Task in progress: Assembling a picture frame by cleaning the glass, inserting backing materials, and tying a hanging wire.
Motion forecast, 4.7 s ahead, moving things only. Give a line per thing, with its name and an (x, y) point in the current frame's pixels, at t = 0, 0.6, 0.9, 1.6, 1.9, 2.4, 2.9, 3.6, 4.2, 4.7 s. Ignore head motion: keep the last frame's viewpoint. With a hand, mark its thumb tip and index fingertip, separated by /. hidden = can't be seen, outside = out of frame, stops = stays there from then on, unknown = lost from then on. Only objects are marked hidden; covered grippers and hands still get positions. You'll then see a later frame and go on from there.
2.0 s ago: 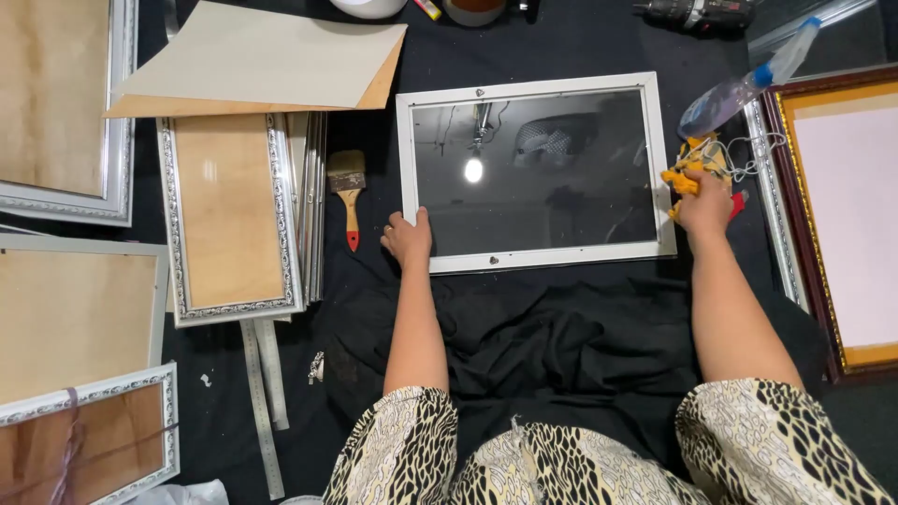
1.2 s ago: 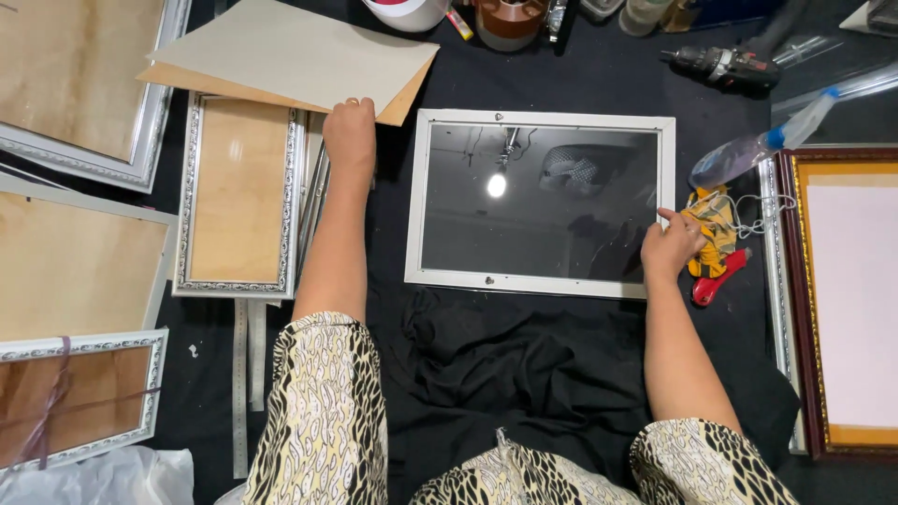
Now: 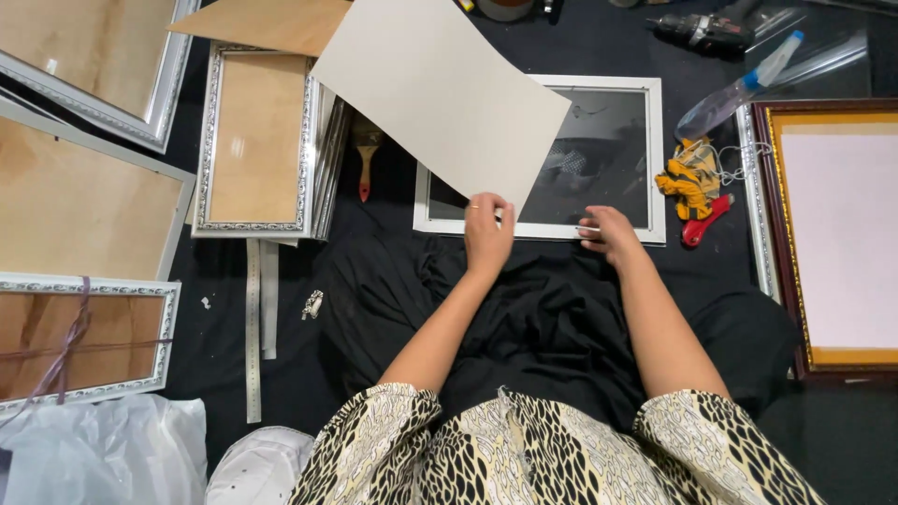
off-white paper sheet: (442, 98) (477, 109) (550, 135) (544, 178) (545, 175) (543, 162) (542, 165) (532, 158) stops
left hand: (508, 206)/(503, 208) (493, 130)/(480, 123) (498, 197)/(487, 203) (493, 224)/(483, 234) (495, 218)/(483, 227) (478, 208)/(466, 219) (523, 240)/(506, 247) (519, 236)/(492, 205) (518, 256)/(493, 222) (524, 242)/(498, 208)
right hand: (592, 209)/(589, 208) (598, 188)/(578, 205) (660, 227)/(664, 215) (670, 229)/(674, 223) (666, 231)/(668, 226) (659, 216)/(670, 213) (676, 232)/(685, 252) (635, 226)/(651, 233) (628, 226)/(665, 235) (641, 222)/(665, 233)

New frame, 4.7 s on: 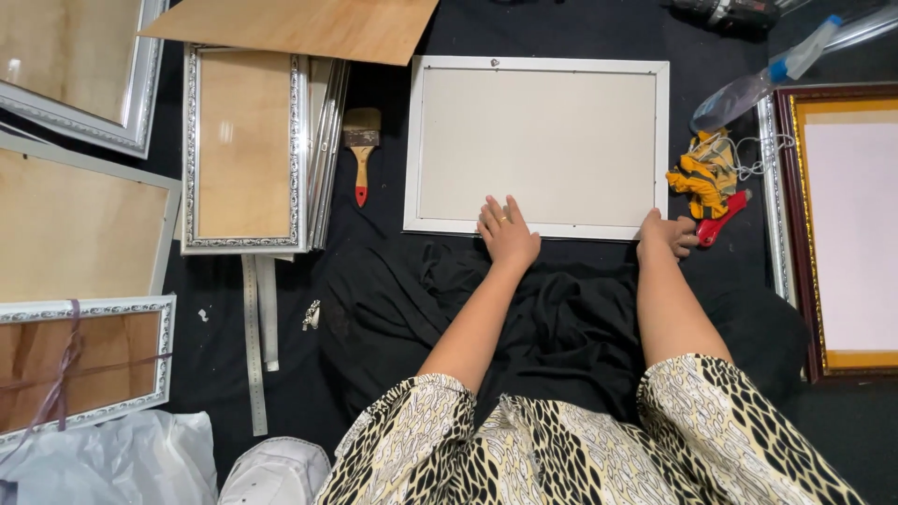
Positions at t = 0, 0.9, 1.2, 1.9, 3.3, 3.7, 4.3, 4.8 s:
plywood backing board: (297, 24) (297, 7) outside (501, 69) (536, 140) (532, 140) stops
left hand: (535, 237)/(506, 201) (358, 38)/(348, 56) (348, 62)/(332, 56) (492, 202)/(482, 168) (410, 194)/(411, 188) (410, 196)/(405, 184) (428, 206)/(406, 189) (448, 210)/(411, 185)
right hand: (658, 212)/(683, 223) (538, 209)/(537, 209) (530, 214)/(531, 215) (662, 133)/(654, 129) (652, 175)/(660, 162) (638, 184)/(654, 164) (635, 192)/(652, 172) (635, 208)/(657, 200)

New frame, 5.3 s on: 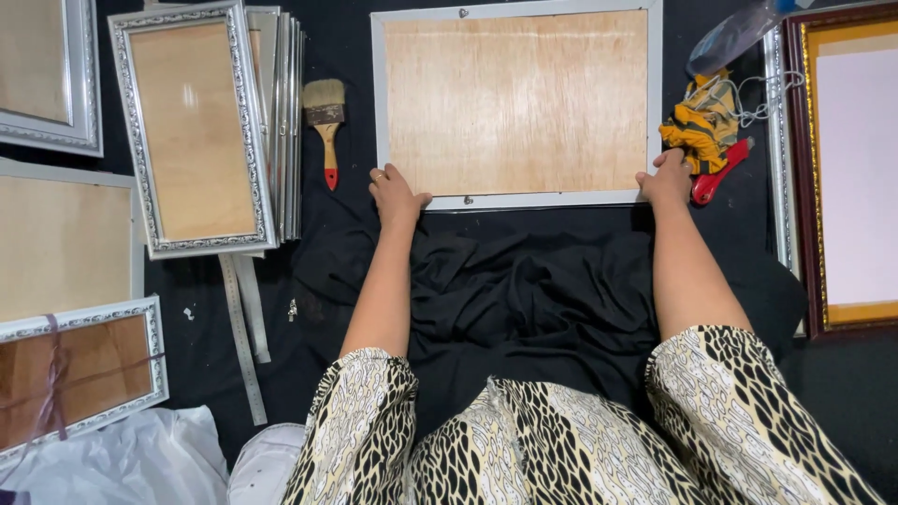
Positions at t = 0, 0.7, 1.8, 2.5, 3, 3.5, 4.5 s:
plywood backing board: (516, 105) (522, 106) (530, 123) (523, 125) (520, 128) (533, 127) (526, 123)
left hand: (429, 198)/(388, 169) (426, 197)/(398, 169) (420, 99)/(388, 86) (405, 100)/(383, 82) (376, 79)/(364, 69) (394, 83)/(365, 73) (389, 80)/(367, 72)
right hand: (640, 172)/(661, 165) (644, 174)/(663, 167) (620, 157)/(666, 135) (620, 155)/(659, 137) (589, 135)/(599, 109) (405, 119)/(397, 106) (396, 115)/(400, 105)

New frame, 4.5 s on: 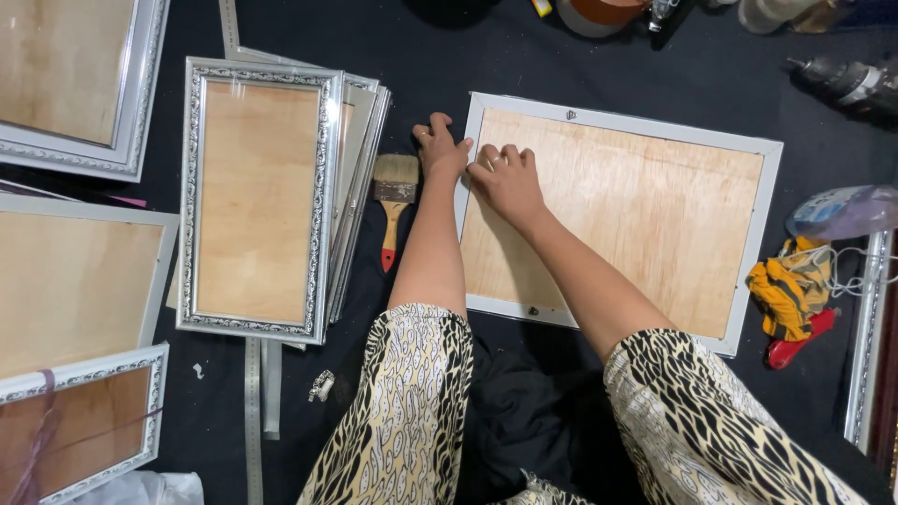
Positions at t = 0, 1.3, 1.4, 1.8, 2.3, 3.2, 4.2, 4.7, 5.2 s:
white hanging string: (852, 274) (852, 274) (852, 274) (852, 274) (852, 274) (852, 274) (852, 274) (879, 263) (783, 306)
left hand: (468, 138)/(447, 125) (473, 132)/(446, 125) (472, 132)/(446, 125) (470, 134)/(443, 125) (507, 231)/(480, 182) (502, 260)/(486, 217) (589, 327)/(579, 269) (586, 324)/(578, 266) (621, 278)/(595, 246)
right hand: (472, 179)/(478, 170) (485, 192)/(473, 172) (485, 197)/(476, 175) (479, 208)/(475, 180) (623, 229)/(625, 218) (699, 296)/(734, 282) (786, 247)/(805, 233) (852, 259)/(867, 257) (815, 286)/(817, 275)

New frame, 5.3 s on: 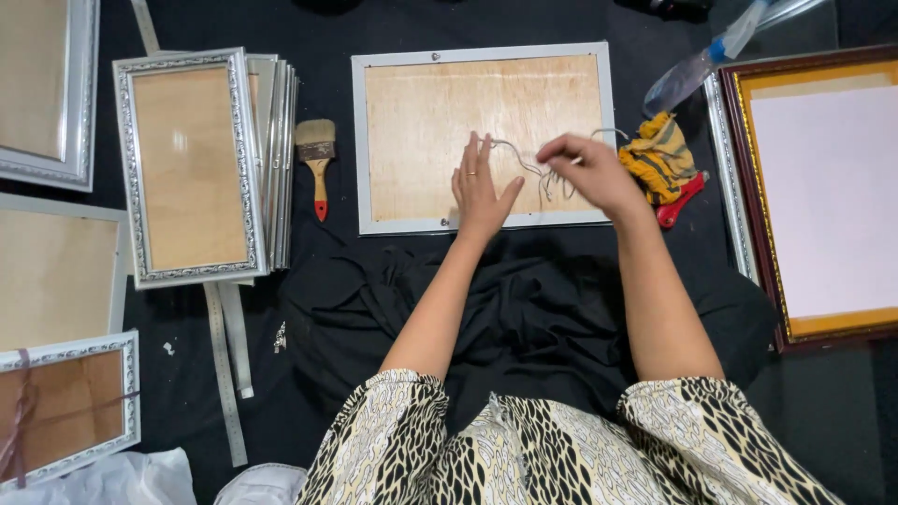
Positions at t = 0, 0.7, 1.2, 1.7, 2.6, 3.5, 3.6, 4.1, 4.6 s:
white hanging string: (547, 168) (505, 179) (479, 200) (479, 200) (446, 133) (421, 161) stops
left hand: (521, 178)/(488, 135) (377, 182)/(373, 186) (387, 205)/(389, 202) (400, 200)/(402, 199) (434, 184)/(437, 183) (438, 195)/(422, 185) (450, 215)/(444, 207) (454, 229)/(455, 223) (455, 223)/(453, 218)
right hand: (549, 162)/(537, 151) (644, 153)/(661, 137) (509, 174)/(531, 152) (511, 233)/(513, 225) (449, 203)/(452, 203) (480, 211)/(477, 210) (491, 200)/(488, 201) (473, 219)/(479, 213) (474, 223)/(478, 215)

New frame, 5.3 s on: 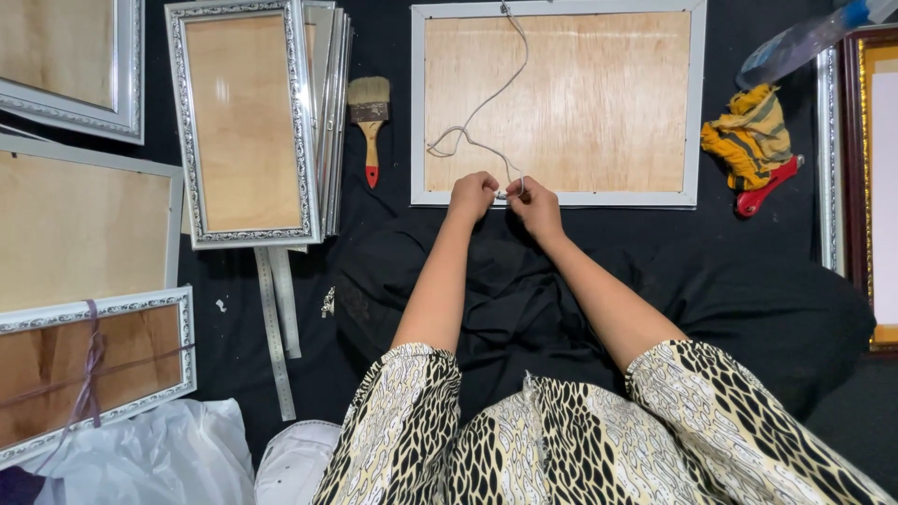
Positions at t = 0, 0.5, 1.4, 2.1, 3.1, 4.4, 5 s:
white hanging string: (467, 123) (467, 122) (479, 122) (505, 142) (503, 132) (485, 139) (480, 141)
right hand: (509, 201)/(508, 191) (503, 199)/(503, 189) (522, 146)/(516, 142) (629, 106)/(628, 98) (501, 167)/(509, 173) (504, 176)/(507, 173) (494, 187)/(494, 184)

